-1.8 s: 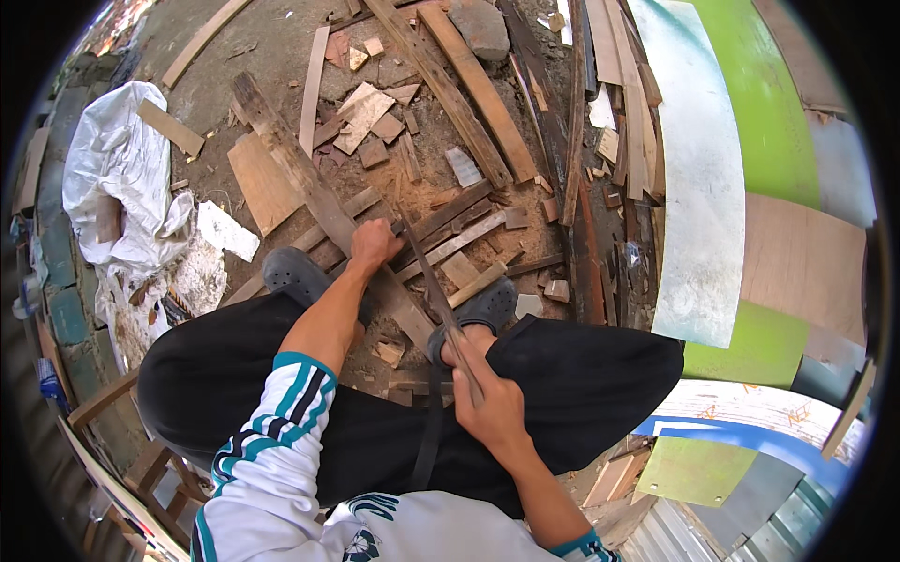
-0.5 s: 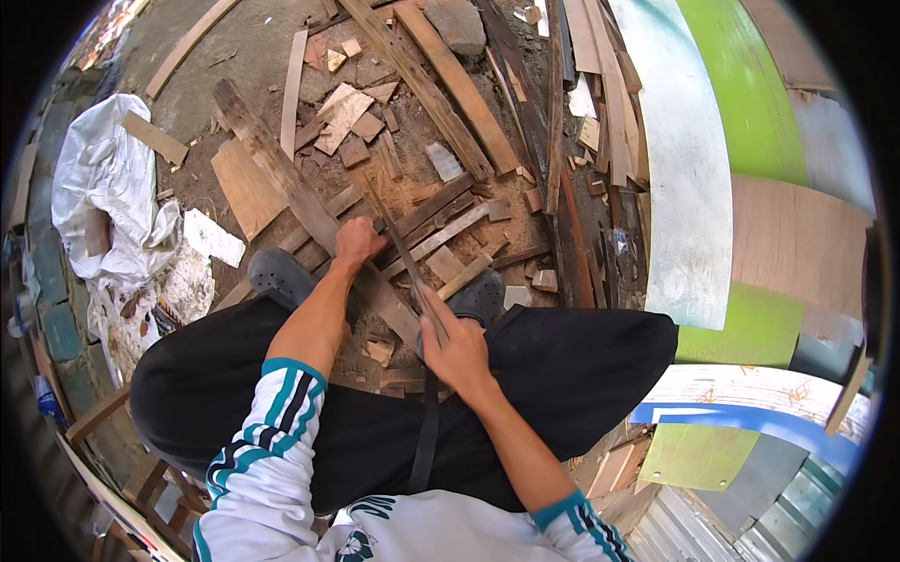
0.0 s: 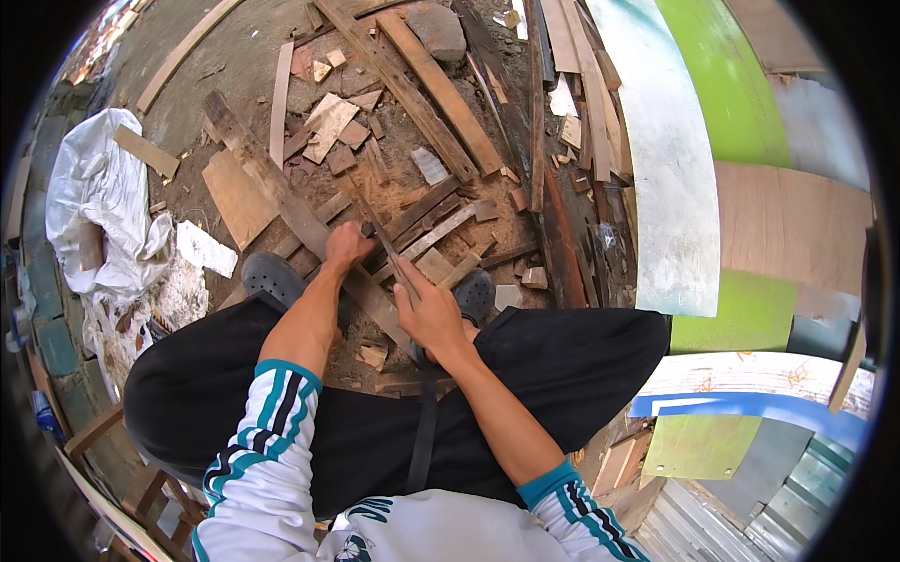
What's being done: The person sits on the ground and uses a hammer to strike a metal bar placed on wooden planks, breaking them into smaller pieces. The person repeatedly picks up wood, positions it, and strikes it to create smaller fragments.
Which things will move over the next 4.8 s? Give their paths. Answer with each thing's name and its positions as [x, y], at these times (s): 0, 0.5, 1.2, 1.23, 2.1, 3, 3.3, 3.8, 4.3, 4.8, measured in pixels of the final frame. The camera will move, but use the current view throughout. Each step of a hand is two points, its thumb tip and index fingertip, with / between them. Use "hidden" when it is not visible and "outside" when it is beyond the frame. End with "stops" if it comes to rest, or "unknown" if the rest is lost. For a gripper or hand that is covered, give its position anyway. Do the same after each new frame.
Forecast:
hand saw with wooden handle: [387, 246] [410, 295] [399, 279] [410, 293] [397, 292] [404, 293] [399, 287] [400, 277] [400, 256] [478, 299]
right hand: [401, 288]/[404, 260] [423, 349]/[418, 314] [421, 344]/[421, 308] [426, 351]/[426, 314] [427, 359]/[426, 321] [436, 359]/[434, 323] [429, 357]/[429, 321] [433, 340]/[432, 307] [424, 311]/[425, 285] [501, 355]/[506, 325]

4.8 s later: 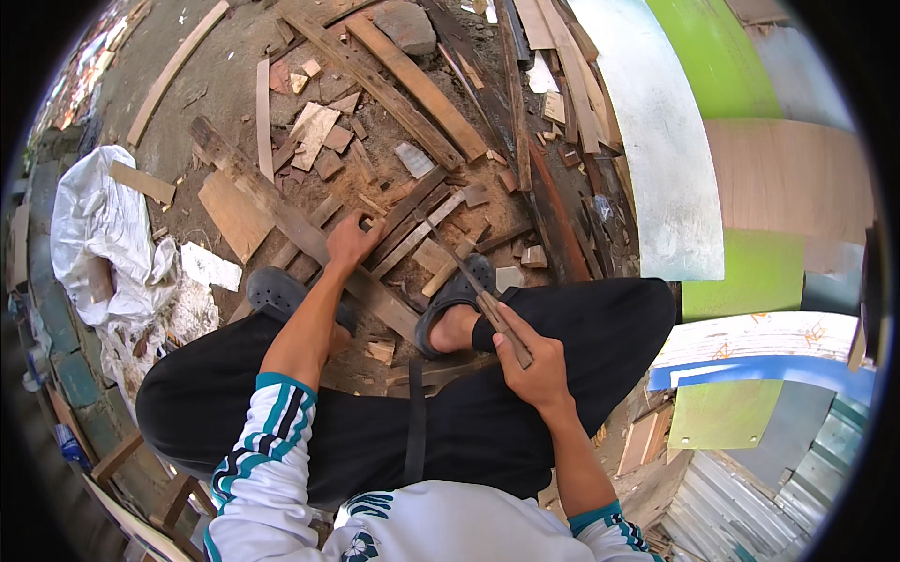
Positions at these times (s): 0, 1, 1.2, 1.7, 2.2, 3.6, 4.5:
hand saw with wooden handle: [472, 282] [483, 298] [481, 291] [428, 265] [433, 252] [492, 202] [492, 202]
long dark wooden strip: [316, 275] [317, 259] [308, 261] [319, 272] [309, 291] [231, 291] [258, 281]
left hand: [381, 222]/[365, 218] [369, 220]/[357, 223] [359, 211]/[348, 215] [364, 309]/[354, 298] [335, 280]/[342, 281] [281, 263]/[284, 259] [291, 293]/[284, 295]
right hand: [502, 338]/[505, 306] [470, 319]/[479, 286] [470, 317]/[480, 285] [460, 325]/[461, 294] [470, 303]/[477, 277] [443, 235]/[450, 224] [386, 319]/[394, 293]

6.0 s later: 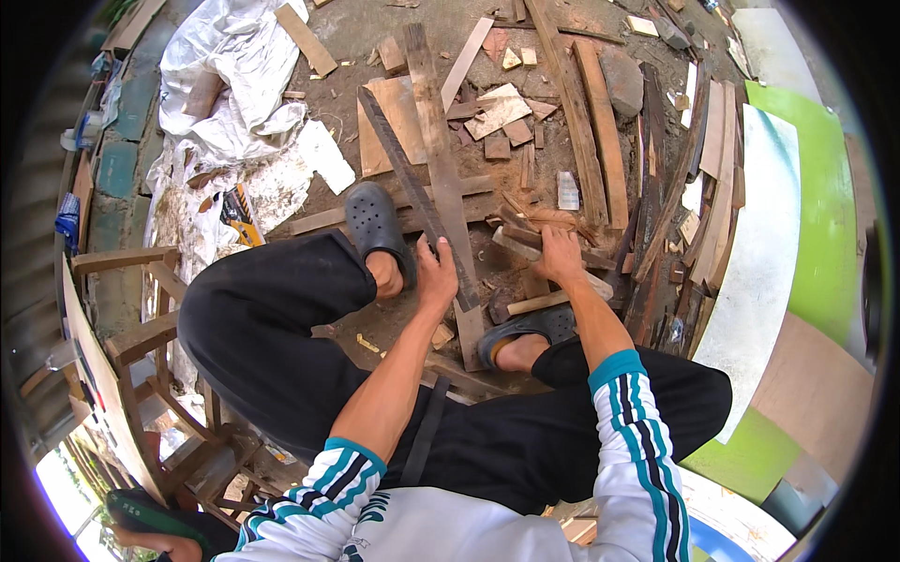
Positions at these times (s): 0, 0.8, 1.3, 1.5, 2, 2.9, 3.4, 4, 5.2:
long dark wooden strip: [415, 192] [499, 199] [490, 192] [480, 196] [491, 218] [508, 222] [522, 201] [522, 213] [521, 208]
brown wooden batten: [555, 247] [593, 269] [556, 260] [529, 262] [526, 267] [621, 268] [510, 316] [514, 316] [519, 277]
pale wooden slat: [551, 263] [575, 299] [545, 277] [522, 247] [543, 253] stops
left hand: [443, 238]/[426, 231] [487, 274]/[465, 251] [475, 253]/[465, 261] [463, 254]/[458, 264] [476, 271]/[471, 280] [499, 246]/[512, 264] [520, 242]/[531, 270] [533, 264]/[529, 284] [506, 245]/[533, 275]
right hand: [535, 260]/[546, 232] [582, 247]/[595, 248] [549, 234]/[573, 253] [541, 217]/[554, 239] [557, 231]/[551, 242] [671, 259]/[658, 244] [497, 366]/[498, 333] [507, 393]/[522, 331] [498, 363]/[523, 305]

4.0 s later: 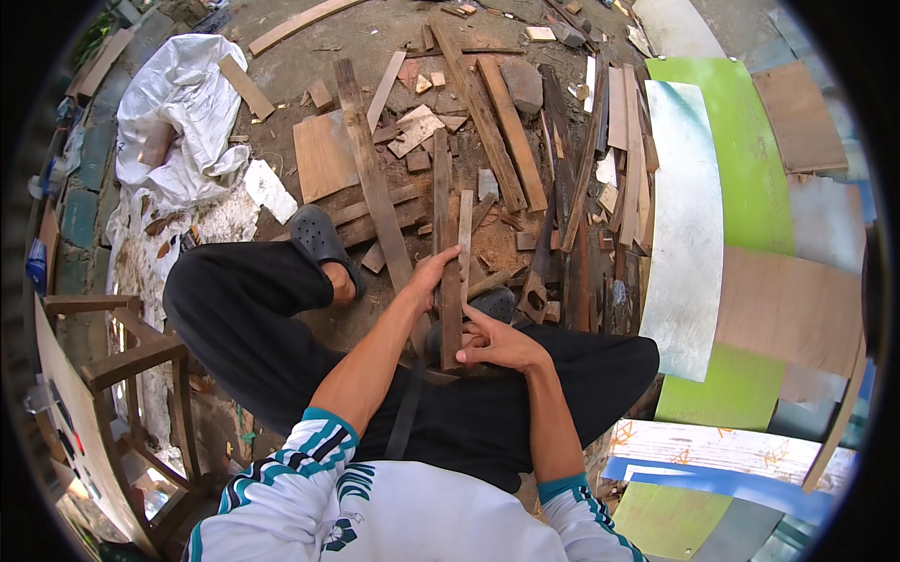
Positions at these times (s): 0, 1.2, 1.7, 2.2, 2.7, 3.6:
brown wooden batten: [451, 292] [450, 260] [451, 251] stops
left hand: [459, 245]/[460, 266] [434, 237]/[464, 259] stops
right hand: [458, 355]/[461, 304] [445, 335]/[457, 280] [446, 319]/[458, 273] stops

